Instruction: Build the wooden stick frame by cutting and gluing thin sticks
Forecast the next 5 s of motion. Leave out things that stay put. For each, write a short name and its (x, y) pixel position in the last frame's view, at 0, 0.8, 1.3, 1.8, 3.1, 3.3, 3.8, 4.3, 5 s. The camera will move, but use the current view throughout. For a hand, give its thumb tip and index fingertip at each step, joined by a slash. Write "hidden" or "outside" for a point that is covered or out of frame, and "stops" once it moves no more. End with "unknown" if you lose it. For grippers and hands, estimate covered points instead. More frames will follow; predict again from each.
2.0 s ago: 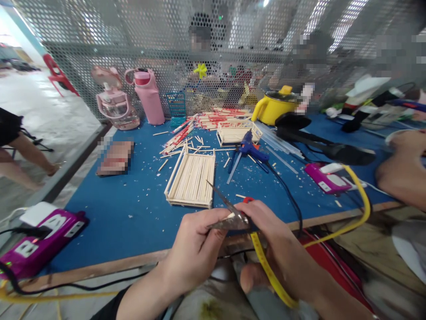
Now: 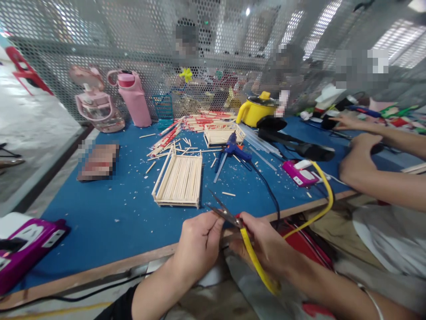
scissors with red and yellow handles: (240, 225) (241, 222) (241, 224) (240, 224) (241, 225) (249, 212) (237, 218) (234, 223) (237, 225)
left hand: (222, 216)/(230, 226) (222, 221)/(234, 226) (220, 225)/(231, 236) (217, 225)/(228, 238) (222, 228)/(233, 234) (217, 213)/(225, 221) (216, 213)/(220, 230) (212, 220)/(223, 227) (216, 219)/(225, 225)
right hand: (230, 242)/(239, 238) (230, 257)/(241, 226) (230, 262)/(239, 223) (229, 263)/(238, 221) (233, 246)/(248, 234) (235, 231)/(248, 228) (230, 250)/(239, 222) (228, 258)/(238, 228) (228, 242)/(236, 234)

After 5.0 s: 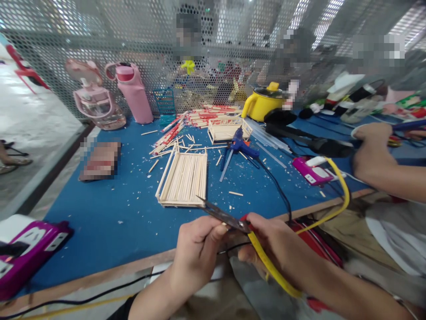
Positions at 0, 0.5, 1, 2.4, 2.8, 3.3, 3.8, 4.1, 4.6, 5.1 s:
scissors with red and yellow handles: (247, 229) (243, 223) (250, 202) (221, 205) (228, 206) (226, 213) (227, 218) (227, 218) (233, 220) (278, 208)
thin wooden stick: (223, 226) hidden hidden (199, 205) (203, 209) (203, 212) (205, 216) (206, 217) (211, 220) (216, 226)
left hand: (225, 225)/(235, 231) (229, 223)/(238, 230) (204, 217)/(202, 235) (202, 211)/(211, 214) (205, 212)/(213, 206) (202, 211)/(211, 226) (204, 215)/(216, 218) (204, 217)/(218, 218) (212, 217)/(222, 223) (206, 231)/(224, 219)
right hand: (238, 249)/(246, 239) (239, 241)/(242, 227) (234, 221)/(234, 200) (226, 213)/(224, 192) (215, 225)/(227, 215) (219, 248)/(225, 216) (221, 267)/(227, 219) (220, 259)/(229, 220) (219, 248)/(231, 231) (267, 209)/(288, 223)

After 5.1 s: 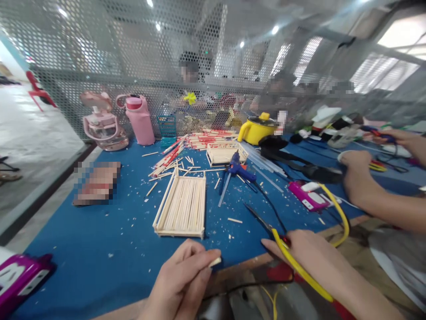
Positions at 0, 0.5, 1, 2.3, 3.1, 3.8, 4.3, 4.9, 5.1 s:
scissors with red and yellow handles: (278, 237) (245, 200) stops
thin wooden stick: (214, 262) (206, 262) (190, 260) (178, 226) (179, 228) (177, 226) (181, 227) (182, 223) (183, 219)
left hand: (204, 268)/(223, 255) (192, 266)/(211, 260) (178, 263)/(183, 258) (154, 229)/(160, 221) (151, 229)/(158, 223) (150, 227)/(152, 218) (155, 233)/(158, 224) (156, 231)/(160, 221) (161, 231)/(164, 223)
right hand: (267, 238)/(290, 255) (241, 204)/(262, 214) (207, 258)/(200, 255) (200, 228)/(195, 225) (200, 231)/(199, 228) (201, 229)/(199, 227) (205, 225)/(203, 225) (197, 233)/(194, 218) (200, 231)/(193, 215)

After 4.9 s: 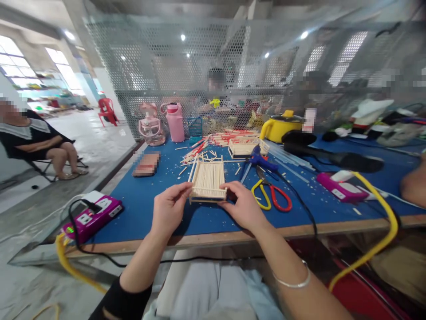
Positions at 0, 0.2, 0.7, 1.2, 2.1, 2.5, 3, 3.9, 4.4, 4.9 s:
right hand: (220, 202)/(218, 188) (222, 201)/(217, 187) (224, 185)/(222, 188) stops

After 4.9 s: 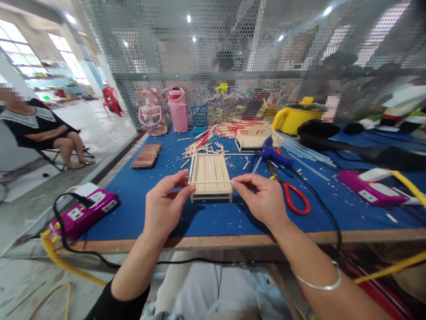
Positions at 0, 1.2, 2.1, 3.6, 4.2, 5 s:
thin wooden stick: (212, 182) (227, 182) (227, 185) (229, 185) (211, 183) (212, 183)
left hand: (192, 186)/(189, 172) (220, 183)/(229, 178) (215, 189)/(220, 186) (191, 193)/(187, 174) (196, 187)/(194, 174) (194, 185)/(197, 179)
right hand: (233, 183)/(232, 182) (238, 191)/(238, 174) (232, 189)/(231, 175) (247, 187)/(244, 188) (233, 184)/(229, 184) (233, 183)/(229, 183)

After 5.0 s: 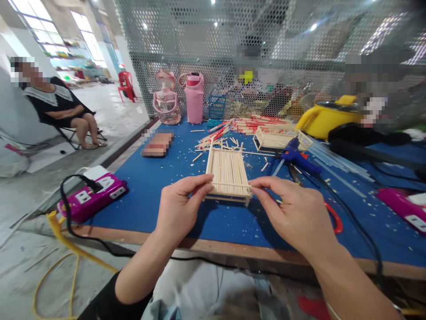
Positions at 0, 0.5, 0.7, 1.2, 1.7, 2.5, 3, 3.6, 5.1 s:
scissors with red and yellow handles: (298, 180) (298, 180) (298, 180) (298, 180) (298, 180) (298, 180) (298, 180) (302, 192) (281, 219)
thin wooden stick: (230, 184) (232, 184) (232, 184) (231, 183) (232, 184) (232, 188) (269, 232) hidden (254, 210)
left hand: (210, 184)/(213, 177) (207, 183)/(210, 179) (208, 184)/(210, 179) (209, 185)/(209, 177) (207, 183)/(210, 180) (207, 183)/(211, 181) (257, 242)/(266, 214) (227, 191)/(228, 197) (265, 211)/(274, 205)
right hand: (256, 187)/(250, 187) (255, 192)/(253, 185) (259, 189)/(253, 186) (258, 187)/(251, 184) (259, 189)/(253, 186) (259, 180)/(254, 182) (286, 226)/(289, 209) (309, 210)/(312, 194) (262, 273)/(276, 208)

